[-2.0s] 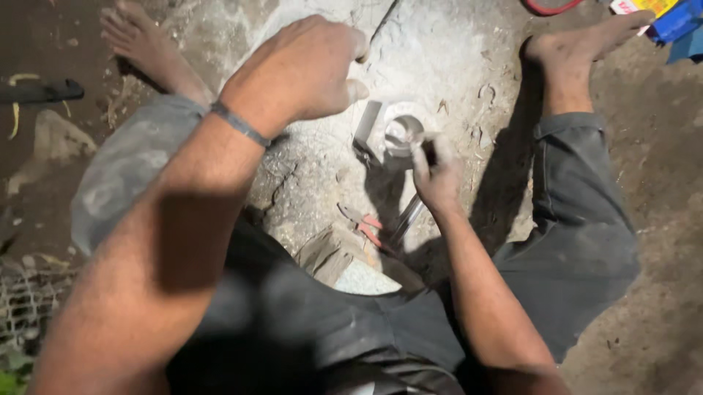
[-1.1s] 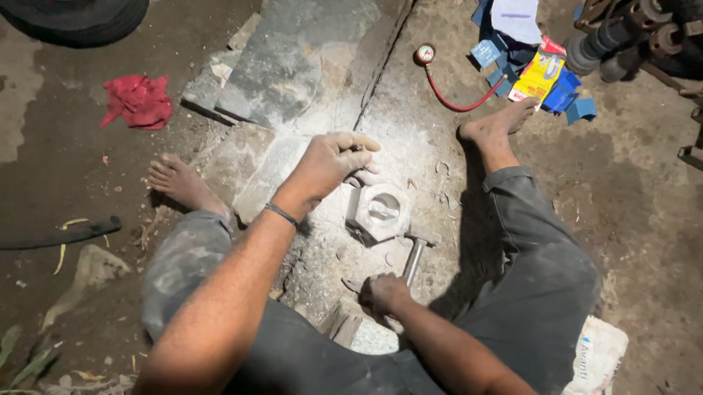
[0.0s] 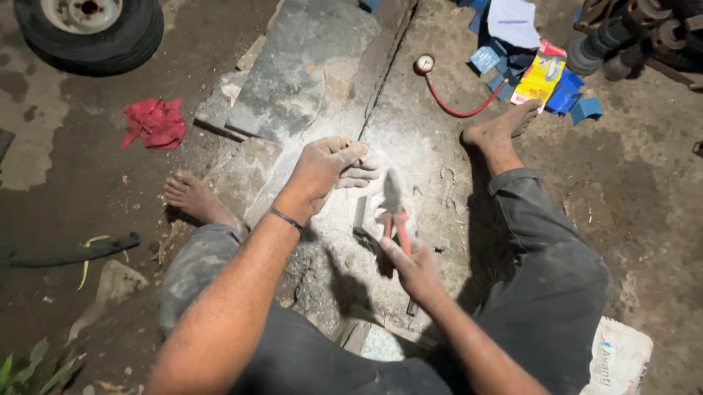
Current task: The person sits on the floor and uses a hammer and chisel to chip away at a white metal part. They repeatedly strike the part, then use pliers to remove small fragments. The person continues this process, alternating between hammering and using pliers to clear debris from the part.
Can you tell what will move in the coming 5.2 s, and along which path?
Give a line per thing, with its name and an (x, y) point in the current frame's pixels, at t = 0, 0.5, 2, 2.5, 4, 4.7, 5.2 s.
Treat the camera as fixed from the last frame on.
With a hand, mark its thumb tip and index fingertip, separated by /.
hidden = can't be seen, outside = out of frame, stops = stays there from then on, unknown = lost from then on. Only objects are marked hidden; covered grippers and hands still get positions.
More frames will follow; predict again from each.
red-handled pliers: (395, 216) (420, 195) (418, 188) (415, 192) (430, 203) (429, 216) (430, 215)
short orange wire piece: hidden (370, 161) (367, 168) (368, 169) (398, 195) (396, 201) (385, 184)
left hand: (360, 148)/(367, 153) (373, 169)/(375, 162) (370, 176)/(375, 165) (369, 174)/(375, 168) (384, 201)/(392, 201) (383, 205)/(392, 205) (380, 190)/(385, 188)
right hand: (383, 241)/(384, 247) (421, 229)/(420, 204) (433, 211)/(434, 194) (429, 218)/(434, 206) (446, 232)/(440, 203) (444, 242)/(438, 224) (437, 247)/(435, 221)

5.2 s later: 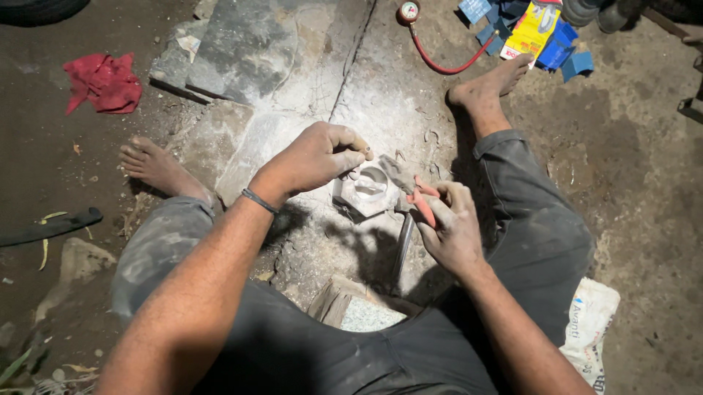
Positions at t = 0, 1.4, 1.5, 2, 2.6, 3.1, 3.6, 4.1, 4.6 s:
red-handled pliers: (413, 189) (354, 261) stops
metal-handled hammer: (405, 234) (405, 234) (400, 237) (416, 212) (365, 182) (380, 179) (376, 184) (374, 188) (377, 181)
short orange wire piece: (366, 154) (337, 164) (336, 175) (346, 180) (340, 180) (347, 180) stops
left hand: (360, 160)/(365, 159) (334, 167)/(330, 163) (339, 176)/(331, 173) (339, 180)/(340, 176) (337, 179)/(341, 176) (343, 181)/(341, 178) stops
right hand: (420, 221)/(419, 194) (383, 244)/(393, 243) (394, 237)/(406, 239) (411, 213)/(419, 220) (368, 194)/(368, 199) (379, 192)/(379, 199) stops

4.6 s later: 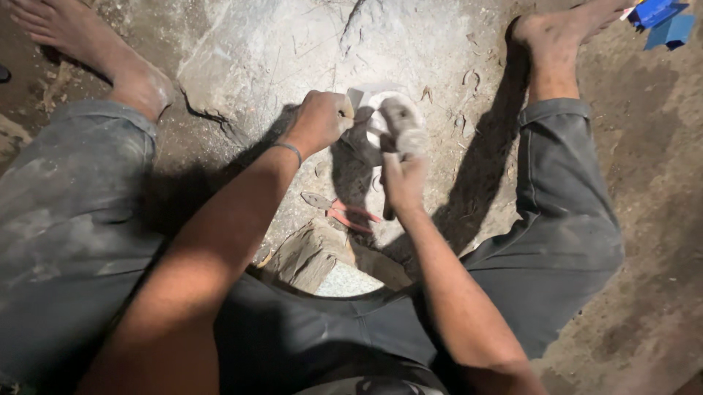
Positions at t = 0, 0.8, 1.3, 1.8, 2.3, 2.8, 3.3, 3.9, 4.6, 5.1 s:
metal-handled hammer: (398, 148) (386, 154) (402, 148) (410, 145) (397, 147) (377, 158) (353, 202) stops
short orange wire piece: (356, 123) (357, 121) (357, 120) (355, 118) (360, 119) (377, 131) (396, 144) (369, 109) hidden hidden
left hand: (350, 120)/(352, 117) (343, 118)/(350, 117) (347, 117)/(350, 118) (347, 116)/(349, 117) (341, 117)/(345, 117) (347, 120)/(343, 119) (393, 151)/(382, 148) (366, 115)/(360, 100) (351, 74)/(332, 50) (345, 82)/(328, 65)
right hand: (386, 149)/(385, 147) (371, 153)/(375, 152) (392, 147)/(387, 151) (393, 144)/(390, 147) (381, 143)/(385, 126) (367, 153)/(374, 149) (398, 153)/(391, 154) (398, 143)/(409, 141) (392, 145)/(397, 146) (390, 146)/(394, 144)

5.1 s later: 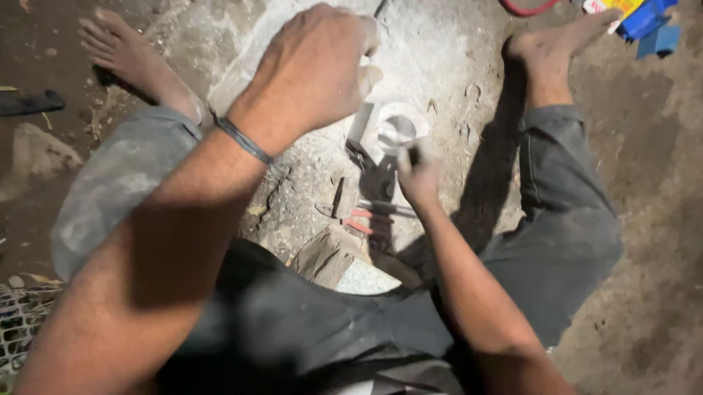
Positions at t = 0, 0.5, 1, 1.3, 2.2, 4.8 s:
left hand: (369, 81)/(355, 68) (371, 83)/(360, 69) (373, 87)/(361, 72) (372, 105)/(377, 94) (398, 121)/(404, 119) (243, 42)/(233, 43)
right hand: (402, 153)/(406, 152) (402, 157)/(407, 158) (399, 156)/(406, 160) (410, 148)/(418, 147) (424, 130)/(428, 131) (355, 195)/(360, 186)

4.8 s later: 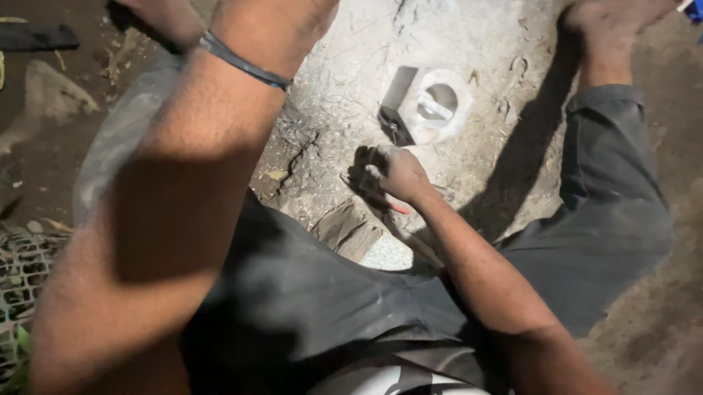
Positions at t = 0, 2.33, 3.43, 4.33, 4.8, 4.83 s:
right hand: (373, 173)/(379, 165) (332, 111)/(334, 105) outside outside outside outside

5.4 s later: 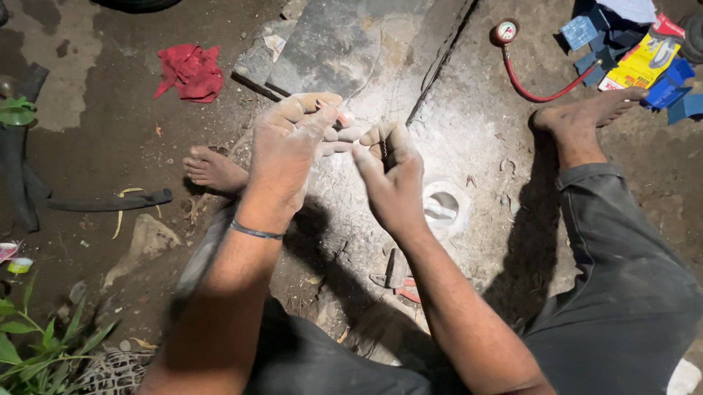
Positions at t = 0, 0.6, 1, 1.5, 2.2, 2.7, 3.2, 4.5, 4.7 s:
short orange wire piece: (339, 116) (340, 120) (345, 124) stops
left hand: (331, 111)/(339, 101) (333, 110)/(343, 111) (331, 116)/(344, 117) (338, 118)/(348, 119) (344, 117)/(350, 113) stops
right hand: (364, 145)/(365, 150) (381, 145)/(378, 140) (372, 147)/(375, 140) (370, 149)/(371, 144) (364, 151)/(368, 154) (367, 151)/(371, 155) (372, 148)/(362, 167) (357, 151)/(362, 154) (359, 149)/(362, 150)

